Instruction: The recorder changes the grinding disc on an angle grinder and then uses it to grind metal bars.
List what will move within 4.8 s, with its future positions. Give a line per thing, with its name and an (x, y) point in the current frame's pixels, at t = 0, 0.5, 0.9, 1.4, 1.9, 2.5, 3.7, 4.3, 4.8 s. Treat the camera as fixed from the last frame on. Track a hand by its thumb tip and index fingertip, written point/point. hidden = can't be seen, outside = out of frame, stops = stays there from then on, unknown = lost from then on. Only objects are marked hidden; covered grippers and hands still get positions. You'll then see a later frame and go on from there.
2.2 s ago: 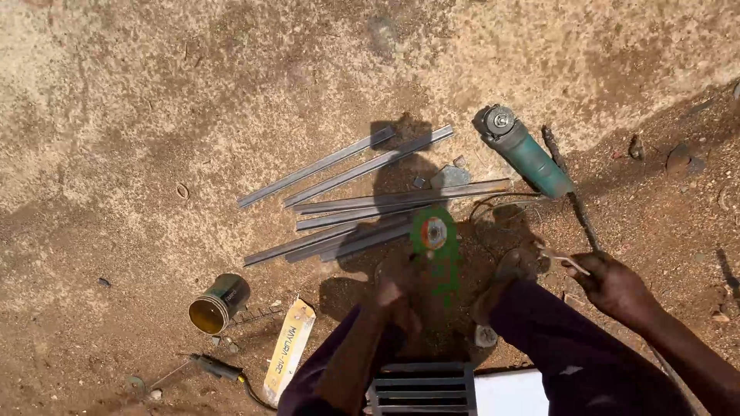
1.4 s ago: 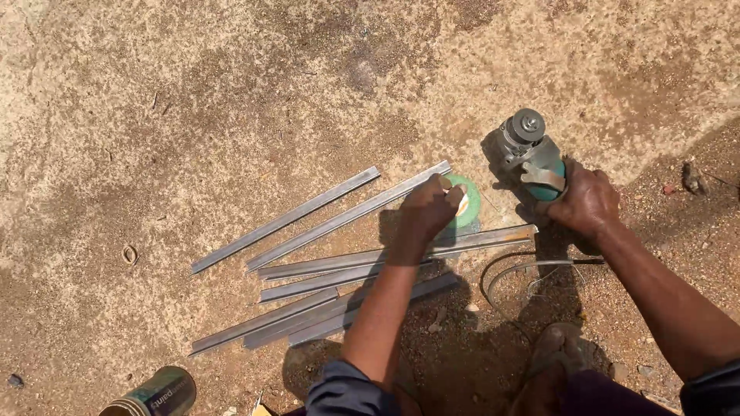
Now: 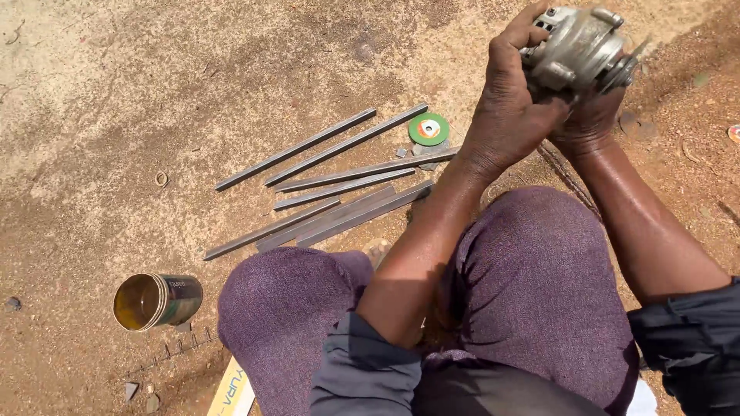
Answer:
teal angle grinder: (578, 55) (617, 81) (594, 218) (592, 228) (588, 232) (579, 203) (602, 199) (559, 160) (584, 216)
flat metal pin spanner: (644, 195) (649, 224) (652, 242) (605, 143) (665, 137) (619, 223) (562, 176) (588, 161) (640, 131)
small worn grey disc: (626, 66) (608, 99) (593, 128) (588, 135) (582, 142) (582, 144) (577, 145) (572, 134) (568, 130)
round metal lock nut: (628, 72) (613, 101) (601, 126) (593, 134) (586, 142) (589, 145) (583, 145) (576, 136) (572, 130)
left hand: (577, 91)/(540, 22) (595, 48)/(539, 29) (594, 180)/(538, 136) (593, 181)/(542, 145) (577, 190)/(545, 140) (581, 191)/(539, 154) (550, 163)/(544, 146) (579, 162)/(536, 124) (564, 174)/(534, 139)

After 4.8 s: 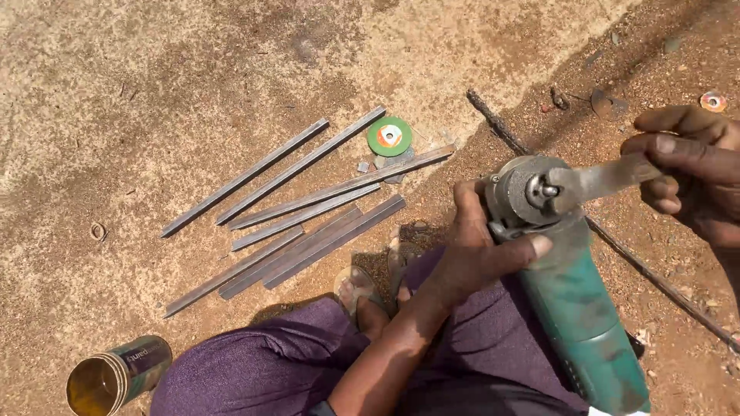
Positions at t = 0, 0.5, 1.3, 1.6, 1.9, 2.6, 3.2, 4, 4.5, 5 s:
teal angle grinder: (567, 289) (571, 248) (571, 312) (574, 375) (568, 306) (577, 306) (576, 312) stops
flat metal pin spanner: (613, 176) (537, 208) (588, 123) (528, 240) (650, 269) (627, 219) hidden hidden hidden hidden
small worn grey disc: (539, 190) (552, 183) (556, 196) (545, 185) (554, 194) (563, 192) (559, 195) (559, 187) (564, 191) (565, 194)
round metal lock nut: (543, 190) (551, 192) (563, 196) (564, 194) (565, 193) (569, 191) (565, 195) (579, 200) (585, 203) (643, 219)
left hand: (540, 245)/(500, 190) (546, 245)/(508, 189) (554, 252)/(516, 194) (511, 223)/(511, 198) (553, 250)/(511, 200) (555, 251)/(513, 194) (558, 252)/(513, 197) (550, 239)/(511, 191) (556, 244)/(516, 195) (560, 245)/(518, 191)
right hand: (650, 140)/(632, 127) (443, 282)/(417, 237) (589, 73)/(609, 30) (488, 291)/(464, 251) (653, 324)/(670, 302) (645, 221)/(644, 217) (586, 215)/(679, 139) (560, 224)/(581, 177) (566, 224)/(596, 170) (676, 169)/(651, 169)

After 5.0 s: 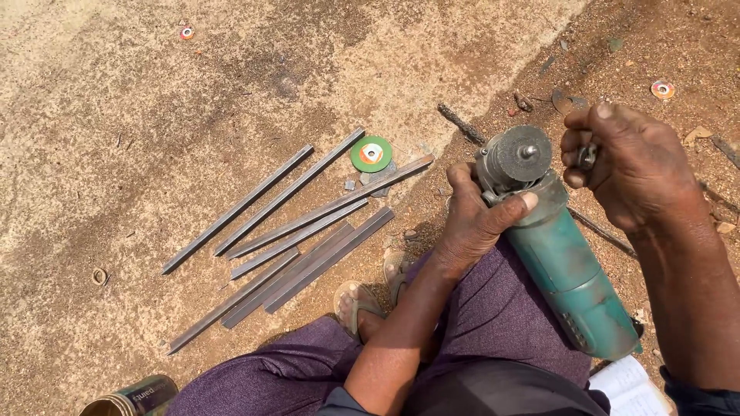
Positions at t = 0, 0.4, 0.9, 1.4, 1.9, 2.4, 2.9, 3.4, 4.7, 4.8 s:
teal angle grinder: (557, 254) (548, 246) (475, 159) (445, 149) (533, 225) (567, 224) (568, 222) (572, 214) (572, 227) (572, 231)
green grinding disc: (371, 154) (371, 154) (371, 154) (418, 121) (471, 114) (525, 128) (531, 117) (533, 121) (525, 121) (525, 121)
small worn grey disc: (524, 153) (554, 163) hidden hidden hidden hidden hidden hidden hidden hidden
round metal lock nut: (587, 156) hidden hidden hidden hidden hidden hidden (587, 98) (532, 118) (534, 120)
left hand: (525, 195)/(486, 161) (520, 200)/(483, 170) (458, 150)/(444, 134) (426, 148)/(424, 131) (501, 179)/(467, 148) (541, 191)/(507, 139) (541, 182)/(501, 141) (549, 183)/(500, 140) (541, 186)/(498, 142) (541, 187)/(499, 143)
right hand: (602, 107)/(584, 113) (590, 119)/(582, 119) (417, 140)/(427, 135) (426, 125)/(433, 120) (548, 136)/(548, 103) (560, 182)/(540, 134) (516, 171)/(534, 94) (597, 106)/(595, 73) (522, 137)/(541, 110) (526, 141)/(543, 108)

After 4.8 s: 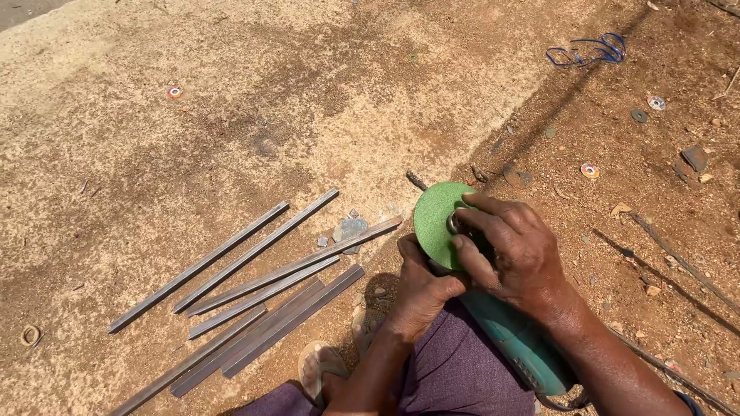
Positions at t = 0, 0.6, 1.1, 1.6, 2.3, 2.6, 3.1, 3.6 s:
teal angle grinder: (499, 318) (501, 321) (502, 316) (494, 318) (494, 317) (485, 304) (477, 308) (468, 311)
green grinding disc: (447, 224) (457, 233) (459, 231) (449, 239) (452, 244) (443, 239) (440, 232) (448, 229)
round metal lock nut: (458, 222) (460, 231) (461, 229) (456, 235) (456, 244) (447, 241) (444, 234) (451, 233)
left hand: (471, 277)/(438, 236) (474, 287)/(448, 250) (475, 284)/(446, 242) (473, 286)/(443, 241) (468, 291)/(439, 238) (450, 275)/(419, 227) (410, 234)/(405, 203) (421, 228)/(425, 203)
right hand: (453, 238)/(464, 213) (456, 247)/(470, 220) (517, 247)/(507, 237) (455, 225)/(448, 183) (459, 200)/(445, 204) (452, 203)/(441, 198) (456, 204)/(448, 196) (476, 213)/(470, 200)

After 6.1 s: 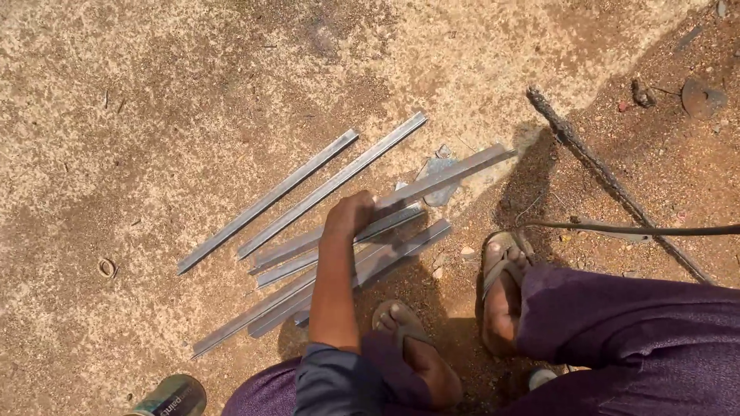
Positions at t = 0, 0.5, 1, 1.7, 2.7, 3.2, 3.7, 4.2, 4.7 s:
teal angle grinder: hidden hidden hidden (697, 143) (562, 200) (562, 201) (556, 195) (564, 186) (560, 189)
green grinding disc: hidden hidden hidden (649, 66) (501, 165) (501, 167) (496, 165) (506, 149) (493, 161)
round metal lock nut: hidden hidden hidden hidden (499, 167) (498, 169) (493, 167) (503, 151) (492, 164)
long steel angle bar: (379, 208) (378, 209) (405, 252) (403, 242) (389, 225) (389, 222) (388, 226) (395, 236) (388, 241)
left hand: (382, 205)/(370, 213) (394, 214)/(379, 202) outside/(704, 233) (431, 250)/(419, 220) (392, 235)/(391, 215) (394, 236)/(393, 216) (396, 236)/(393, 217) (401, 251)/(391, 233) (394, 250)/(384, 240)

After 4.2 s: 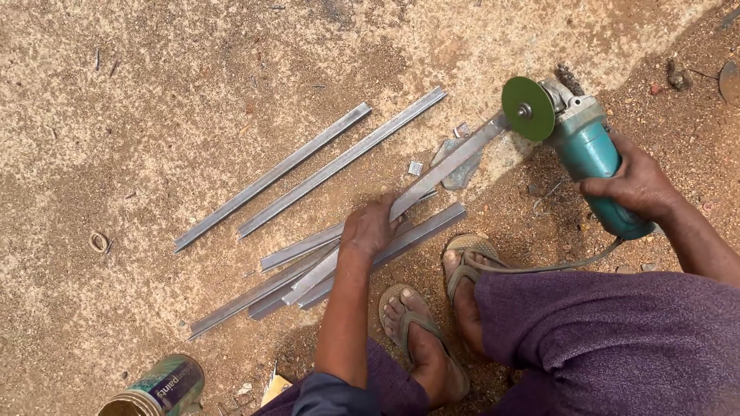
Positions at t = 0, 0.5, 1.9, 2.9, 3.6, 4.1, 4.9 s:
teal angle grinder: (591, 156) (586, 159) (575, 163) hidden (600, 166) (610, 182) (610, 181)
green grinding disc: (528, 109) (512, 123) (509, 130) hidden (540, 125) (542, 141) (539, 142)
round metal lock nut: (525, 111) (510, 126) (507, 132) hidden (536, 127) (539, 143) (535, 144)
long steel angle bar: (395, 209) (387, 213) (378, 217) (383, 216) (380, 239) (391, 236) (392, 234)
left hand: (401, 222)/(390, 201) (393, 220)/(383, 209) (395, 221)/(380, 215) (395, 220)/(386, 203) (403, 240)/(396, 226) (411, 238)/(401, 220) (415, 239)/(402, 224)
right hand: (581, 190)/(606, 134) (578, 193)/(597, 140) (570, 200)/(586, 145) unknown

